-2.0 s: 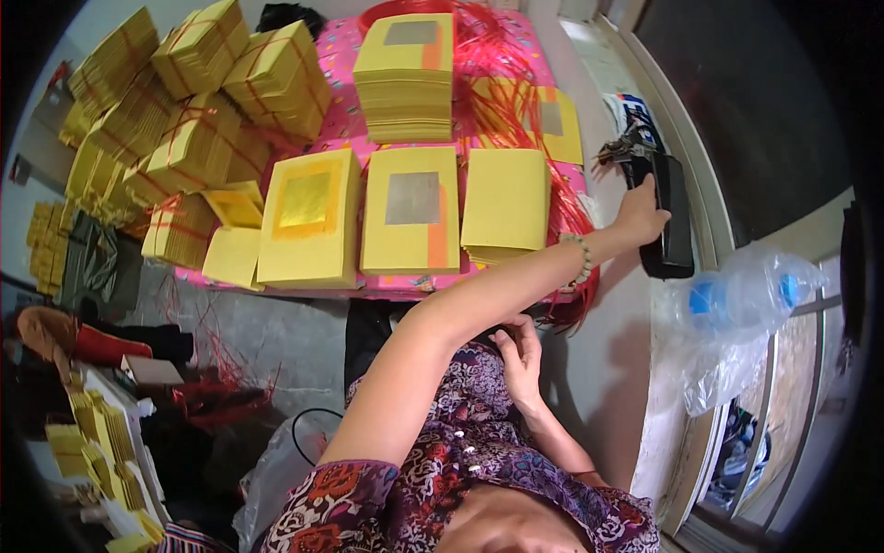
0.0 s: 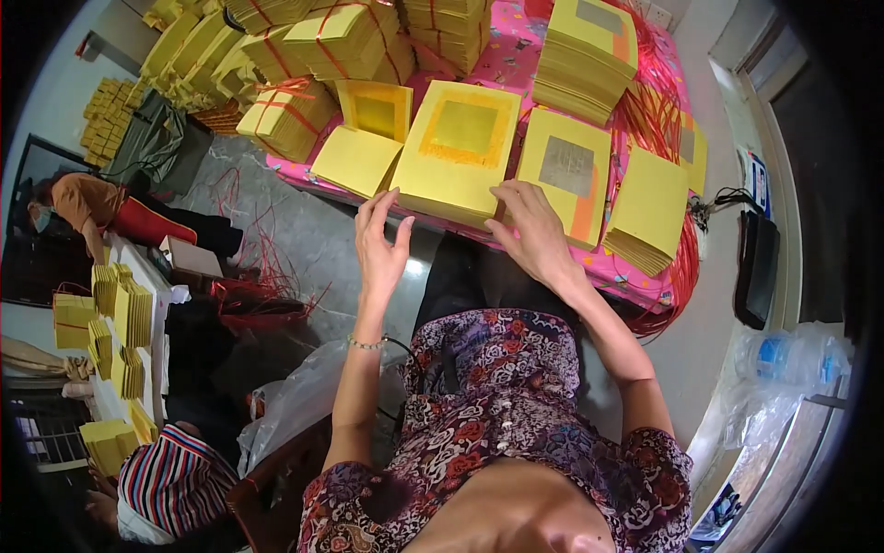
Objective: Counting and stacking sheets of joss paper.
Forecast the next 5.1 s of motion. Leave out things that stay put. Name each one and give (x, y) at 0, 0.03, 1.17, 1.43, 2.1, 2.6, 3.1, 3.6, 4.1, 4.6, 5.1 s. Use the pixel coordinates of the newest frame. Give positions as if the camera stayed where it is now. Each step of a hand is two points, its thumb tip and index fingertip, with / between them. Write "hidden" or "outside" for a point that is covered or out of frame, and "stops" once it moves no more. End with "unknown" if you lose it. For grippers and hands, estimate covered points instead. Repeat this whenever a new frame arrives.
joss paper sheets with orange-bordered gold foil: (460, 141) (460, 141) (461, 138) (460, 139) (461, 140) (461, 139) (460, 140) (460, 140) (460, 131) (479, 124) (689, 79)
left hand: (408, 219)/(397, 191) (407, 217)/(395, 189) (433, 196)/(434, 187) (433, 197)/(434, 187) (433, 200)/(435, 187) (432, 198)/(433, 186) (432, 198)/(433, 186) (431, 198)/(432, 186) (425, 189)/(433, 169) (428, 179)/(455, 156) (458, 194)/(458, 163)
right hand: (495, 221)/(500, 193) (494, 221)/(498, 192) (487, 193)/(496, 193) (487, 192)/(496, 193) (487, 188)/(494, 190) (485, 196)/(495, 192) (483, 203)/(496, 193) (482, 197)/(494, 193) (471, 182)/(481, 171) (504, 125)/(500, 114) (710, 106)/(719, 101)

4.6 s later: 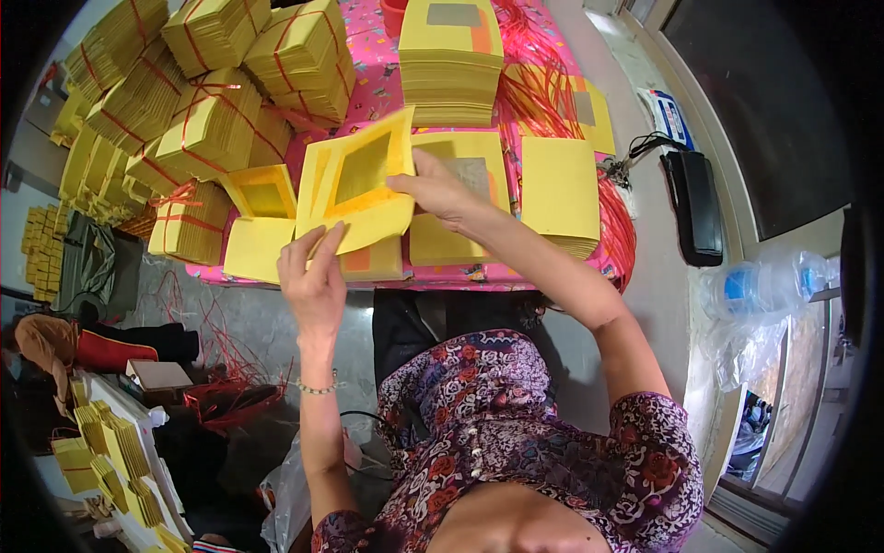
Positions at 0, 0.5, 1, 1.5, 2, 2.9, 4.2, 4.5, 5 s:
joss paper sheets with orange-bordered gold foil: (358, 180) (567, 45) (569, 65) (547, 103) (524, 103) stops
gold foil joss paper sheets with orange stripe: (362, 261) (362, 261) (362, 261) (362, 261) (362, 261) (339, 209) (327, 207) (319, 212) (321, 212)
left hand: (325, 254)/(340, 225) (362, 254)/(351, 226) (362, 254)/(357, 232) (366, 252)/(362, 229) (338, 269)/(328, 240) (339, 273)/(334, 252) (334, 246)/(330, 241) (331, 246)/(326, 236) (335, 256)/(338, 244)
right hand: (380, 173)/(377, 160) (596, 65)/(604, 56) (598, 74)/(605, 64) (567, 98)/(567, 97) (480, 121)/(474, 111) (387, 261)/(393, 243) (398, 254)/(395, 228) (398, 254)/(395, 234) (389, 238)/(395, 231)

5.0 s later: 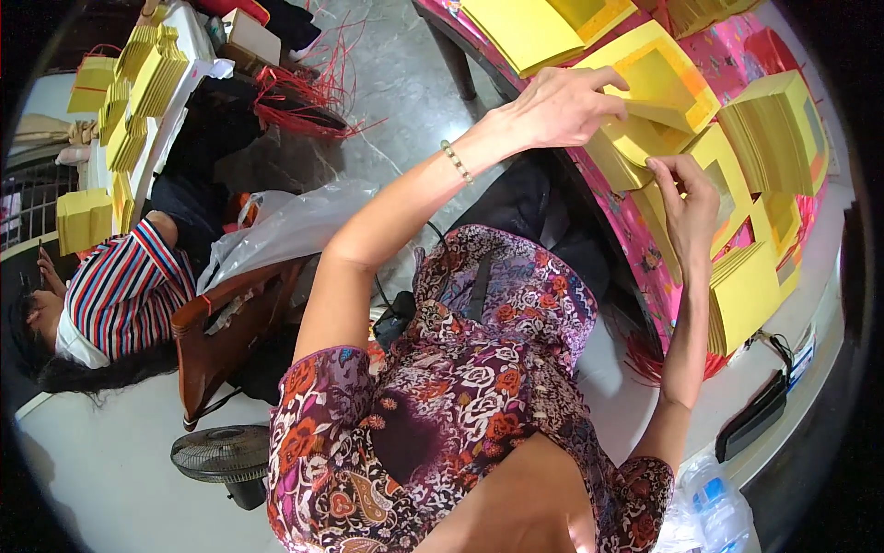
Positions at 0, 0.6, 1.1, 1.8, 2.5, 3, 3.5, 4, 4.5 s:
left hand: (599, 114)/(614, 112) (604, 141)/(615, 120) stops
right hand: (653, 165)/(657, 165) (650, 159)/(652, 164) (652, 161)/(652, 167) (657, 178)/(660, 167) (659, 161)/(662, 160) (653, 185)/(657, 168) (653, 183)/(655, 170) (653, 178)/(654, 171) (667, 130)/(673, 129)

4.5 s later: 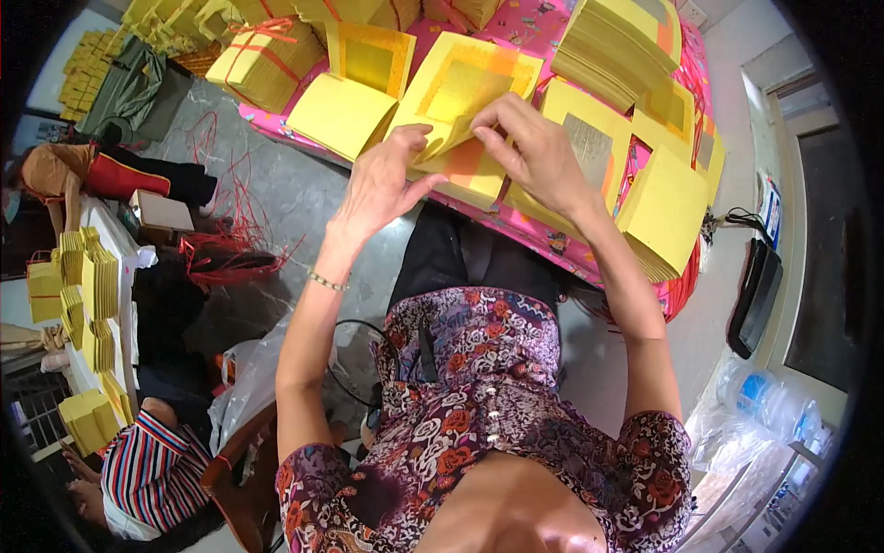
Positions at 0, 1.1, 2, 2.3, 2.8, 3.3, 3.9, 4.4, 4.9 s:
gold foil joss paper sheets with orange stripe: (464, 94) (449, 79) (500, 133) (480, 119) (489, 123) (495, 129) (502, 135) (497, 151) (487, 156)
left hand: (442, 180)/(425, 132) (387, 126)/(379, 103) (475, 130)/(477, 93) (469, 112)/(457, 76) (477, 114)/(459, 75) (481, 125)/(470, 85) (483, 130)/(473, 92) (478, 145)/(471, 111) (466, 145)/(462, 105)
right hand: (480, 135)/(487, 128) (531, 63)/(540, 34) (488, 112)/(468, 104) (544, 90)/(510, 86) (513, 119)/(506, 96) (517, 136)/(523, 82) (521, 147)/(530, 92) (544, 124)/(531, 107) (543, 121)/(532, 120)

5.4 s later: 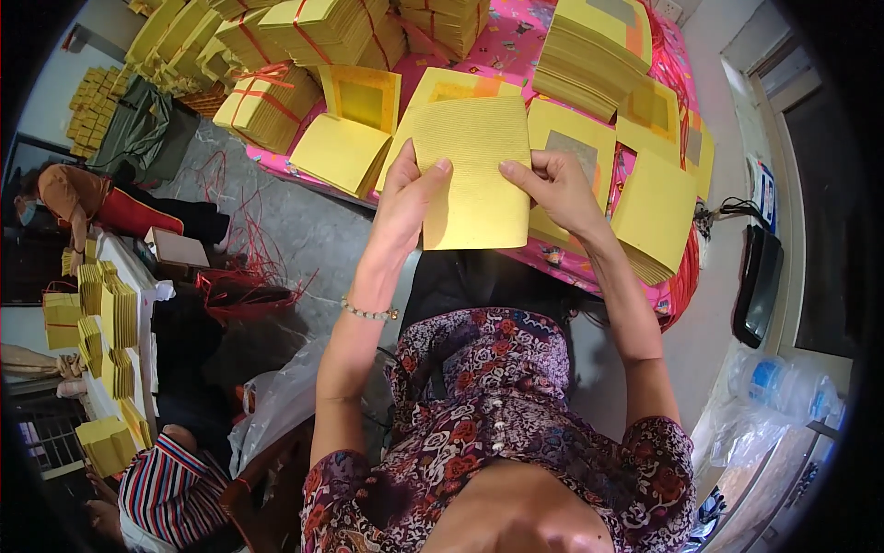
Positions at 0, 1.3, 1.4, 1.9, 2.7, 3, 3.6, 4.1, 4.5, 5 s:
gold foil joss paper sheets with orange stripe: (472, 171) (405, 179) (398, 203) (348, 221) (336, 146) (338, 147) (341, 147) (339, 148) (342, 150) (352, 147)
folded gold foil joss paper: (349, 130) (349, 130) (349, 130) (331, 131) (353, 178) hidden hidden hidden hidden hidden
left hand: (450, 159)/(447, 127) (381, 187)/(373, 164) (375, 210)/(369, 188) (326, 232)/(324, 214) (319, 154)/(325, 147) (323, 151)/(325, 142) (333, 152)/(325, 146) (331, 154)/(323, 149) (340, 160)/(308, 155) (338, 162)/(322, 141)
right hand: (502, 169)/(498, 178) (465, 162)/(466, 156) (436, 106)/(452, 86) (372, 121)/(379, 113) (366, 165)/(369, 162) (375, 120)/(379, 119) (380, 132)/(380, 127) (379, 130)/(376, 131) (391, 137)/(383, 138) (405, 120)/(399, 107)

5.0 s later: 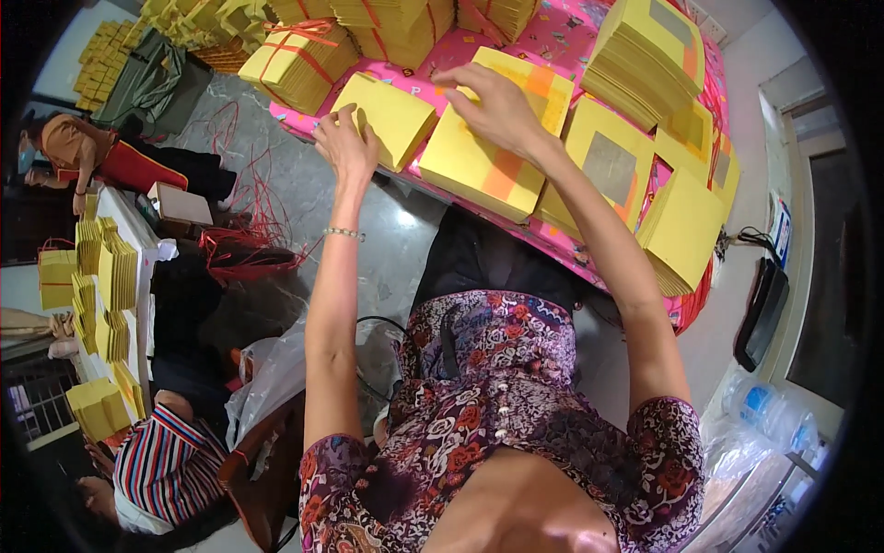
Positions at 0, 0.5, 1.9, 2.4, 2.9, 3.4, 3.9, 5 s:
gold foil joss paper sheets with orange stripe: (503, 131) (503, 131) (501, 124) (502, 122) (504, 117) stops
left hand: (366, 129)/(351, 105) (446, 181)/(436, 140) (457, 186)/(460, 175) (458, 182)/(460, 173) (455, 172)/(452, 168) (446, 165)/(448, 155) (465, 191)/(469, 174) (469, 195)/(454, 166)
right hand: (449, 94)/(443, 80) (522, 218)/(535, 179) (518, 210)/(532, 194) (522, 200)/(533, 192) (531, 204)/(547, 166) (539, 198)/(534, 171) (538, 192)/(530, 174) (528, 159)/(531, 151)

